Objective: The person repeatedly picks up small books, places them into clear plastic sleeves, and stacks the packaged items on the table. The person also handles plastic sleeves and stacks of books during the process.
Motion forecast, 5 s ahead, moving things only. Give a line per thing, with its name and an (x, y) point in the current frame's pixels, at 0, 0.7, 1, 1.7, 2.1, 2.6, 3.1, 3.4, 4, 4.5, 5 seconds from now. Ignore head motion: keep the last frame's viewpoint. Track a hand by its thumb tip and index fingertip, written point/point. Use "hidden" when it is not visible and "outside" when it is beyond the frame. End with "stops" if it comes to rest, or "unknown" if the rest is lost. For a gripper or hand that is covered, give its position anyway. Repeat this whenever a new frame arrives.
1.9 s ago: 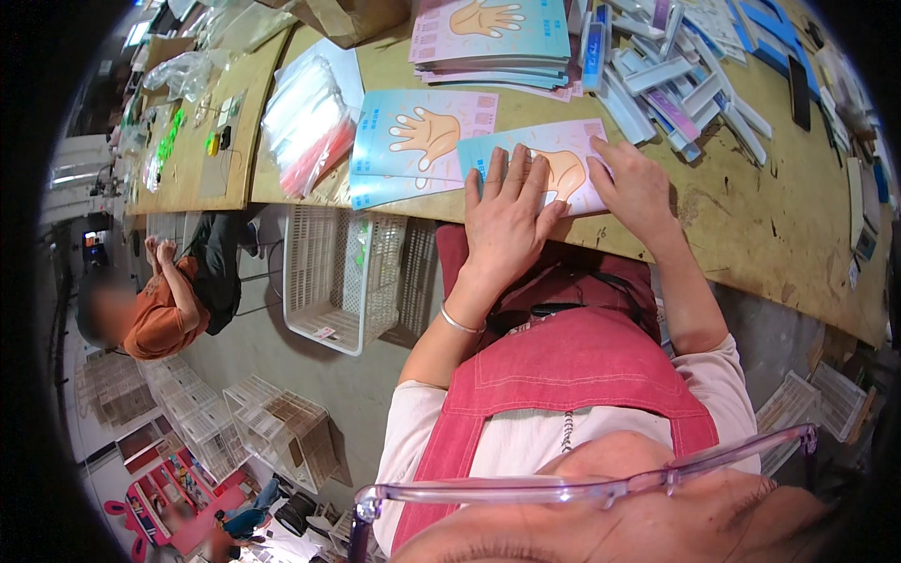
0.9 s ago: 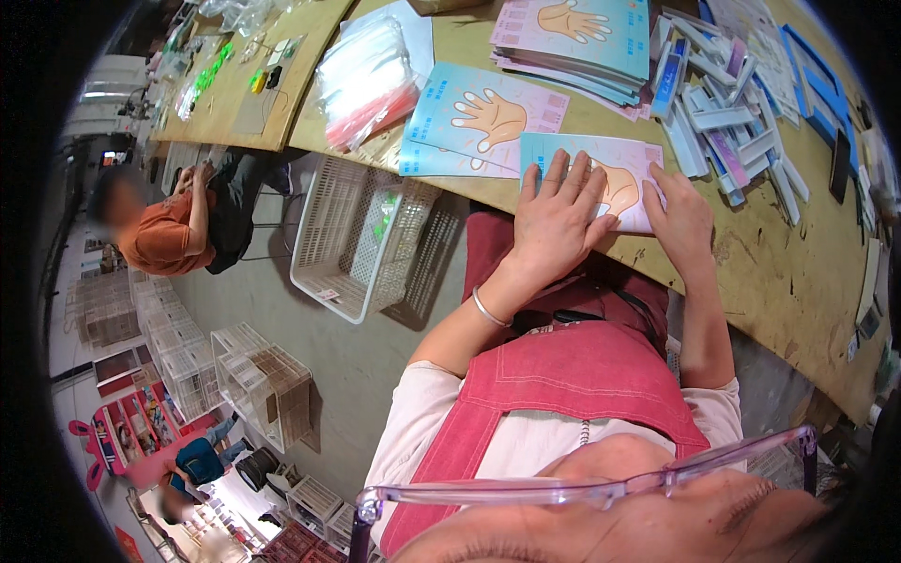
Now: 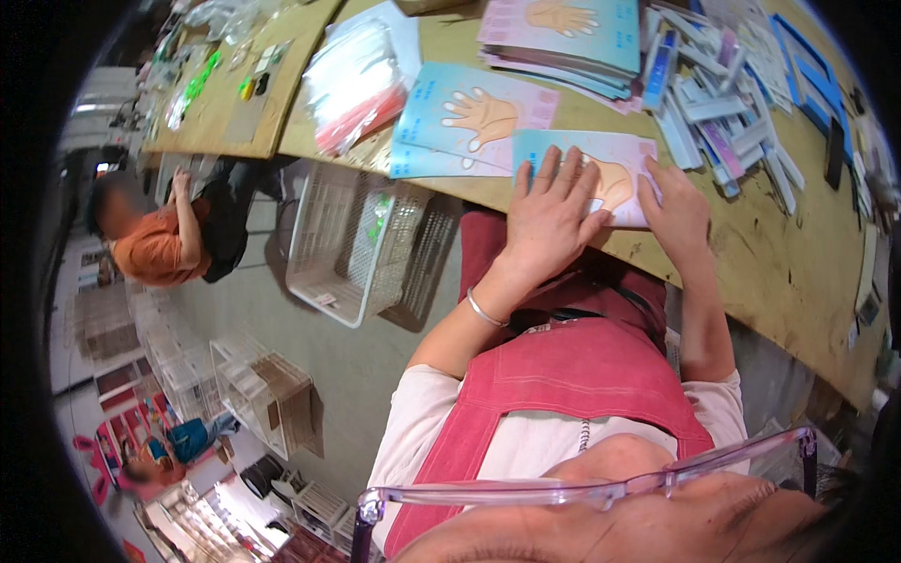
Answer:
left hand: (602, 212)/(590, 166) (587, 203)/(585, 163) (586, 200)/(585, 161) (582, 199)/(581, 160) (582, 198)/(582, 157) (582, 201)/(579, 158) (578, 204)/(579, 158) (539, 206)/(541, 172) (528, 226)/(549, 206) (536, 221)/(511, 211) (484, 209)/(474, 194)
right hand: (641, 179)/(644, 160) (591, 253)/(601, 202) (589, 256)/(600, 200) (582, 258)/(600, 197) (581, 258)/(600, 197) (581, 262)/(598, 204) (599, 272)/(615, 224) (622, 271)/(639, 224) (626, 262)/(638, 221) (659, 228)/(658, 211) (679, 226)/(682, 213)

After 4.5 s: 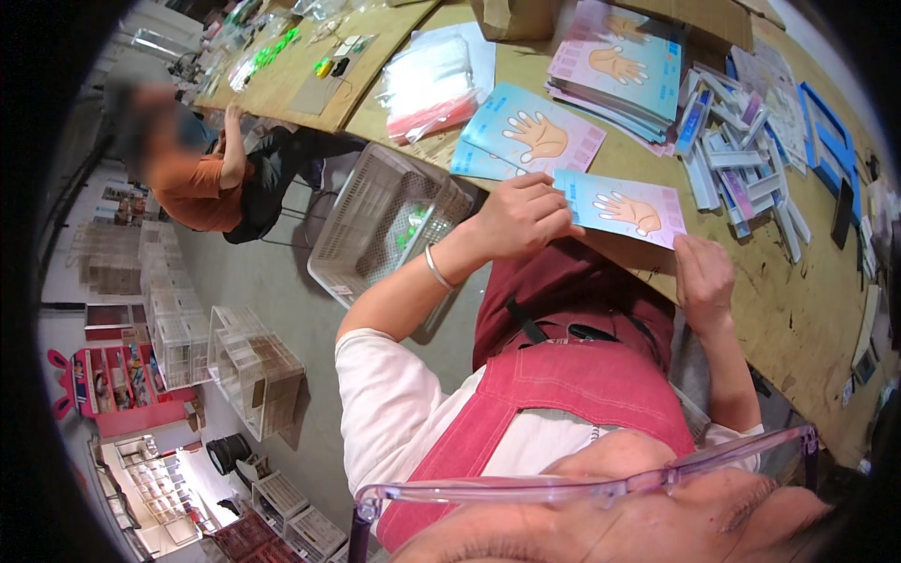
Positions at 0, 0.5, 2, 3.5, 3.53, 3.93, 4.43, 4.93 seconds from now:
pink and blue booklet with hand picture: (619, 208) (618, 196) (560, 136) (612, 217) (614, 219) (624, 220) (610, 216) (627, 214)
clear plastic zip sleeve: hidden hidden (508, 115) (518, 132) (519, 132) (532, 135) (545, 134) (545, 130)
left hand: (576, 230)/(558, 216) (538, 206)/(535, 189) (492, 135)/(487, 127) (563, 156)/(565, 143) (564, 156)/(566, 143) (569, 166)/(578, 152) (564, 166)/(577, 153) (566, 175)/(577, 162)
right hand: (679, 255)/(680, 238) (697, 249)/(701, 234) (619, 182)/(627, 168) (632, 257)/(627, 247) (634, 258)/(627, 247) (642, 259)/(635, 247) (632, 262)/(626, 247) (642, 261)/(637, 248)

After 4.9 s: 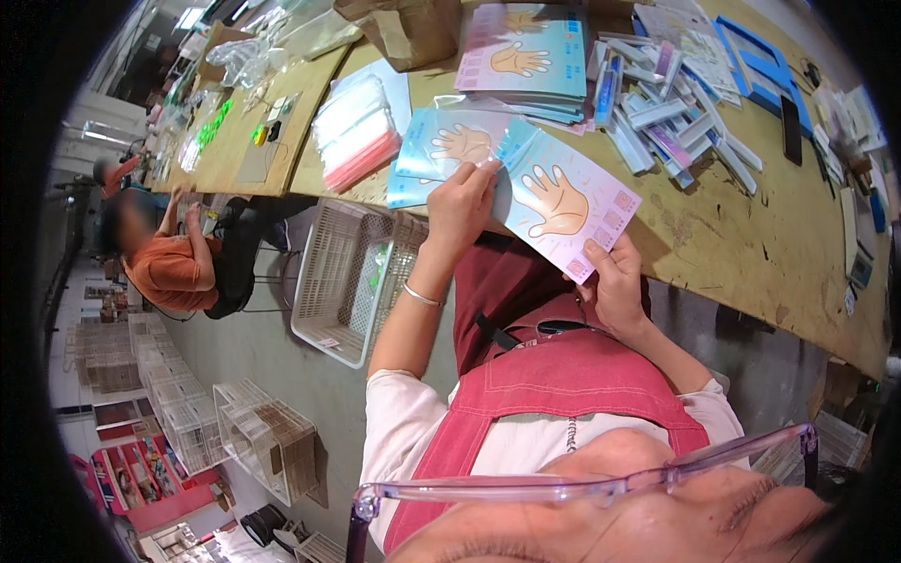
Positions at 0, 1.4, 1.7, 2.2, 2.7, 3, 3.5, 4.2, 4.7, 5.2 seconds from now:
pink and blue booklet with hand picture: (560, 200) (524, 160) (511, 165) (499, 159) (497, 147) (519, 173) (495, 243) (463, 272) (479, 284) (487, 280)
clear plastic zip sleeve: (462, 144) (527, 162) (515, 166) (504, 160) (501, 148) (518, 173) (495, 238) (462, 267) (479, 278) (487, 276)
small slim white box: hidden hidden hidden (662, 123) (539, 218) (527, 161) hidden hidden hidden hidden
left hand: (493, 180)/(500, 165) (532, 210)/(536, 200) (535, 213)/(540, 203) (519, 197)/(519, 191) (494, 170)/(497, 162) (495, 176)/(498, 168) (441, 197)/(447, 180) (404, 224)/(407, 215) (463, 231)/(462, 230) (467, 238)/(467, 236)
right hand: (587, 241)/(579, 229) (552, 202)/(548, 199) (556, 198)/(555, 206) (646, 125)/(648, 107) (571, 246)/(562, 224) (546, 219)/(538, 188) (543, 181)/(550, 181) (541, 231)/(549, 234) (503, 249)/(507, 239) (506, 244)/(510, 245)

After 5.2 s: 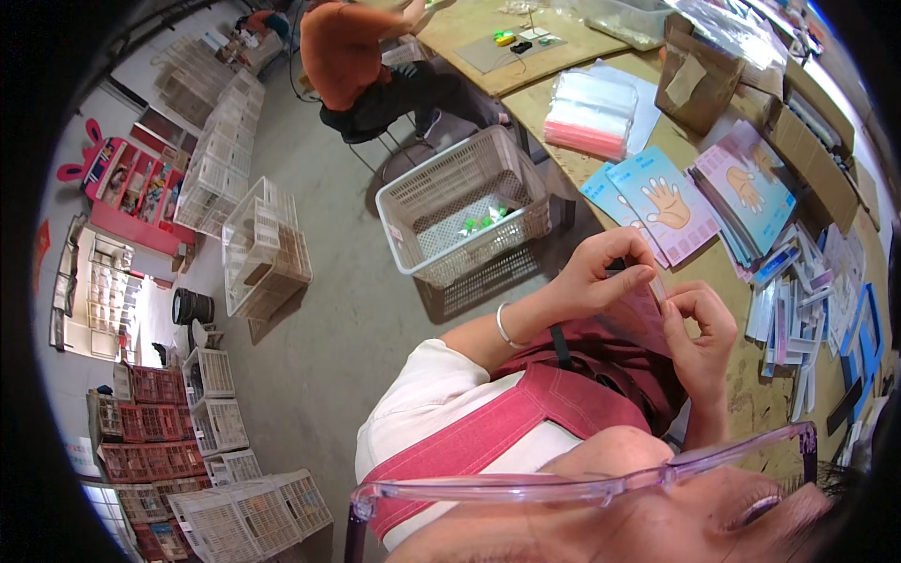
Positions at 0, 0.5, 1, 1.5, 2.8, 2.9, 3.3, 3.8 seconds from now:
pink and blue booklet with hand picture: (632, 315) (636, 323) (638, 325) (608, 306) (676, 532) (659, 544) hidden hidden
clear plastic zip sleeve: (635, 312) (639, 321) (640, 322) (608, 306) (676, 532) (659, 544) hidden hidden
left hand: (647, 275)/(645, 273) (648, 286)/(647, 285) (657, 289)/(656, 290) (658, 291)/(653, 287) (738, 418)/(757, 408) (726, 378)/(745, 367) (615, 208)/(623, 191) (575, 130)/(578, 125)
right hand: (667, 305)/(670, 308) (668, 310)/(671, 313) (664, 302)/(667, 300) (660, 307)/(665, 307) (641, 550)/(656, 548) (633, 532)/(650, 532) (695, 428)/(708, 416) (680, 359)/(687, 345)

